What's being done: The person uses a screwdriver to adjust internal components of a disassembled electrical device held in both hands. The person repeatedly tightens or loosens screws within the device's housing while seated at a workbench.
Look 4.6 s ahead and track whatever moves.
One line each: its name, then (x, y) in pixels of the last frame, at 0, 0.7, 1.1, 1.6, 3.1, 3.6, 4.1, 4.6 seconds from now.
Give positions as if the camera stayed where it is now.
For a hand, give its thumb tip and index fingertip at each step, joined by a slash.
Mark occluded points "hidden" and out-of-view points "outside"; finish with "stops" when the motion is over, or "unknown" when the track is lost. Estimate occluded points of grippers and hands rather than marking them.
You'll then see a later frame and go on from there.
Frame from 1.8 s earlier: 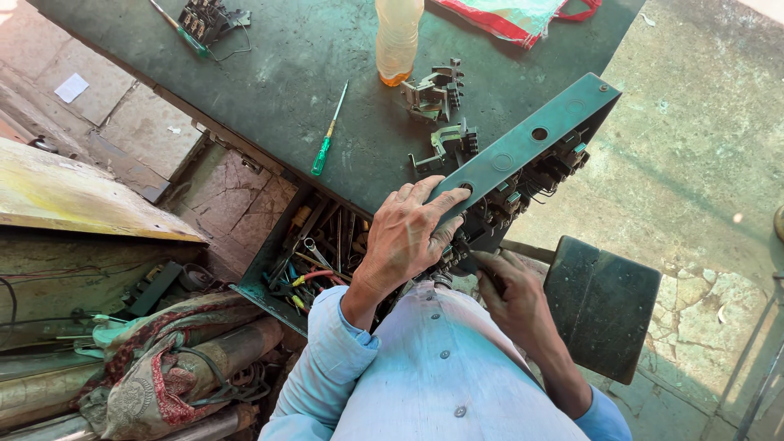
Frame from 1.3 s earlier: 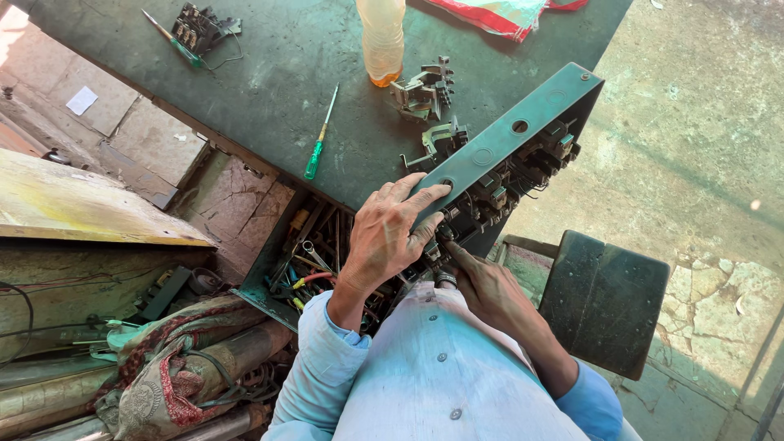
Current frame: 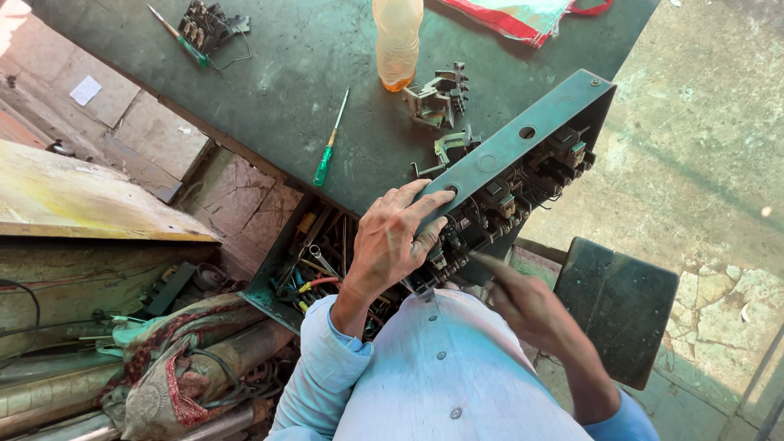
dark flat strip of sandpaper: (488, 274) (478, 248) (477, 239) (469, 237) hidden hidden (492, 255) (471, 284)
right hand: (493, 288)/(478, 258) (473, 260)/(464, 232) (473, 256)/(452, 228) (467, 253)/(455, 236) (474, 265)/(481, 217) (473, 268)/(484, 216) (494, 270)/(495, 247) (468, 291)/(460, 256)

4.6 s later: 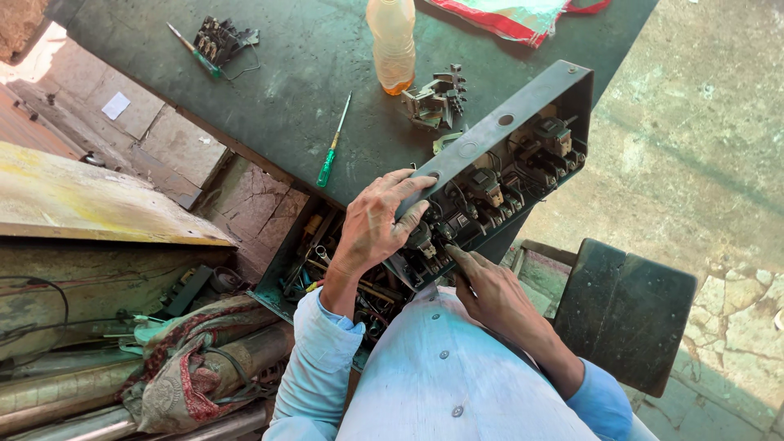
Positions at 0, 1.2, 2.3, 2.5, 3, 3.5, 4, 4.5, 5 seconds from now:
dark flat strip of sandpaper: (461, 272) (447, 280) (441, 271) (435, 270) stops
left hand: (427, 205)/(429, 179) (428, 211)/(430, 184) (429, 217)/(432, 189) (427, 217)/(431, 188) (428, 215)/(431, 188) (430, 219)/(434, 191) stops
right hand: (457, 278)/(450, 244) (439, 289)/(436, 249) (436, 280)/(439, 265) (432, 285)/(438, 271) (437, 285)/(432, 252) (435, 286)/(440, 274) (440, 276)/(442, 261) (437, 273)/(441, 271) (437, 272)/(439, 269)

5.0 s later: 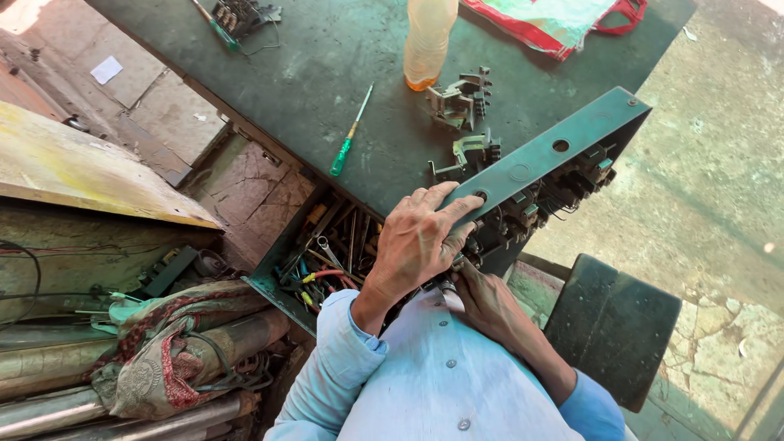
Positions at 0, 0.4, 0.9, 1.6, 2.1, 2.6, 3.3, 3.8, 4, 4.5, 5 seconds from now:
grey metal electrical starter box: (534, 181) (537, 178) (558, 169) (556, 173) (546, 178) (534, 177) (528, 182) (514, 197) (513, 192) (511, 190) (519, 176)
dark flat strip of sandpaper: (458, 272) (472, 280) (521, 290) (469, 274) (462, 272) (464, 275) (466, 276) (468, 277) (480, 278) (456, 287) (464, 300)
left hand: (472, 227)/(477, 197) (474, 222)/(480, 193) (483, 216)/(487, 186) (484, 220)/(491, 191) (479, 223)/(484, 195) (469, 223)/(475, 195) (467, 217)/(475, 190) (453, 219)/(462, 189) (452, 215)/(459, 186) (450, 212)/(458, 183) (460, 217)/(466, 189)
right hand: (458, 278)/(459, 275) (476, 295)/(469, 261) (517, 305)/(511, 258) (468, 280)/(469, 269) (462, 280)/(460, 259) (465, 288)/(460, 264) (455, 292)/(456, 262) (467, 293)/(463, 257) (479, 296)/(476, 264) (459, 310)/(449, 272) (462, 317)/(454, 277)

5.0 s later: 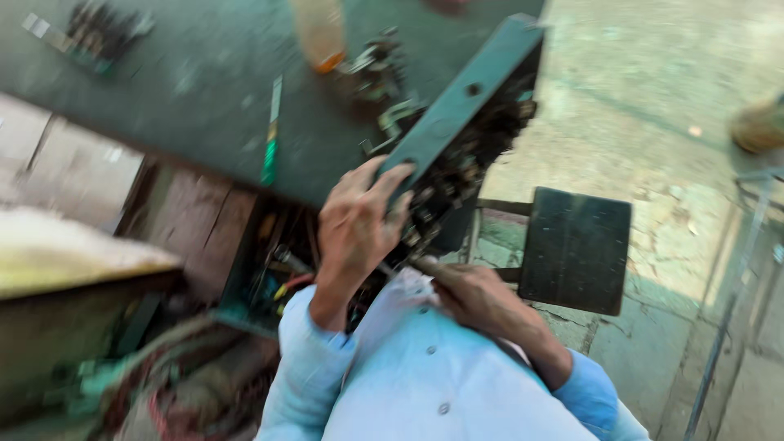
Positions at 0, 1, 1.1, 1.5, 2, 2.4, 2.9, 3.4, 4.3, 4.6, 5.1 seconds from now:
dark flat strip of sandpaper: (431, 274) (414, 259) (415, 258) (413, 254) (411, 250) (413, 252) hidden hidden hidden hidden hidden
right hand: (434, 292)/(416, 255) (413, 263)/(408, 247) (412, 262)/(410, 253) (414, 258)/(412, 244) (407, 259)/(410, 253) (412, 264)/(405, 250) (415, 260)/(415, 250) (414, 263)/(414, 252) (407, 262)/(411, 256) (412, 262)/(412, 253) (419, 267)/(419, 261)

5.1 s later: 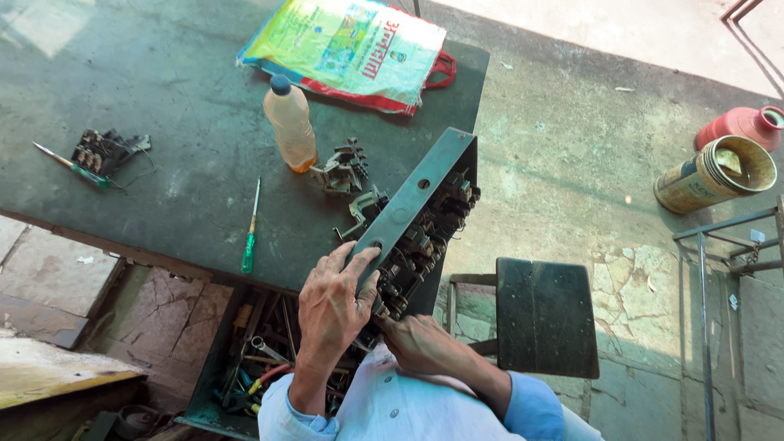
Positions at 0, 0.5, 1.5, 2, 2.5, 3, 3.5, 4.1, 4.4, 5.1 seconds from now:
grey metal electrical starter box: (412, 227) (408, 228) (420, 232) (416, 239) (409, 233) (415, 239) stops
dark flat strip of sandpaper: hidden (412, 337) (480, 268) (434, 274) (430, 268) (423, 269) (428, 271) (430, 271) (466, 257) (459, 251)
left hand: (377, 274)/(371, 245) (375, 275)/(369, 246) (412, 251)/(380, 261) (427, 232)/(396, 210) (427, 230)/(396, 208) (428, 236)/(398, 216) (428, 235)/(397, 218) (428, 231)/(400, 210) (425, 230)/(397, 210) (438, 245)/(422, 241)
right hand: (392, 339)/(392, 333) (418, 346)/(400, 321) (473, 274)/(454, 245) (437, 278)/(419, 254) (432, 272)/(417, 248) (433, 283)/(418, 256) (432, 281)/(419, 262) (440, 281)/(420, 253) (464, 265)/(449, 245) (459, 239)/(437, 246)

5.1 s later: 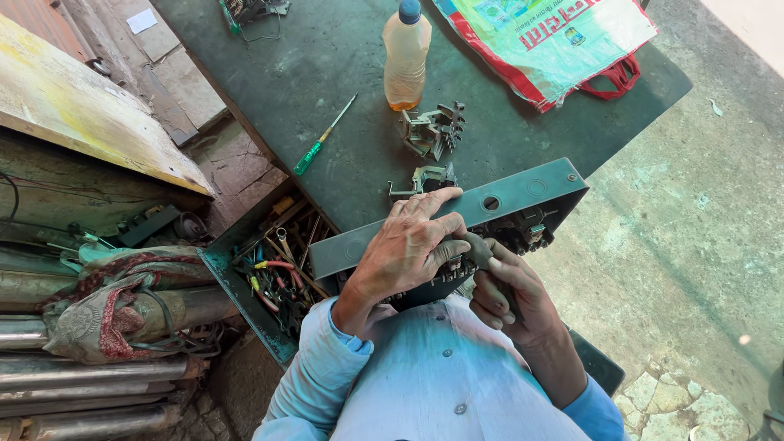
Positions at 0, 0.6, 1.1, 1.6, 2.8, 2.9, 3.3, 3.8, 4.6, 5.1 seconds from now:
dark flat strip of sandpaper: (489, 267) (491, 265) (459, 263) (456, 263) stops
left hand: (469, 249)/(457, 235) (465, 243)/(458, 231) (464, 240)/(457, 221) (458, 231)/(457, 211) (456, 229)/(454, 210) stops
right hand: (497, 256)/(471, 248) (494, 269)/(484, 253) (459, 282)/(465, 241) (458, 281)/(462, 246) (454, 277)/(460, 240) (454, 277)/(461, 241) (454, 276)/(461, 239) (455, 281)/(461, 242) (451, 278)/(458, 242) (452, 272)/(458, 237)

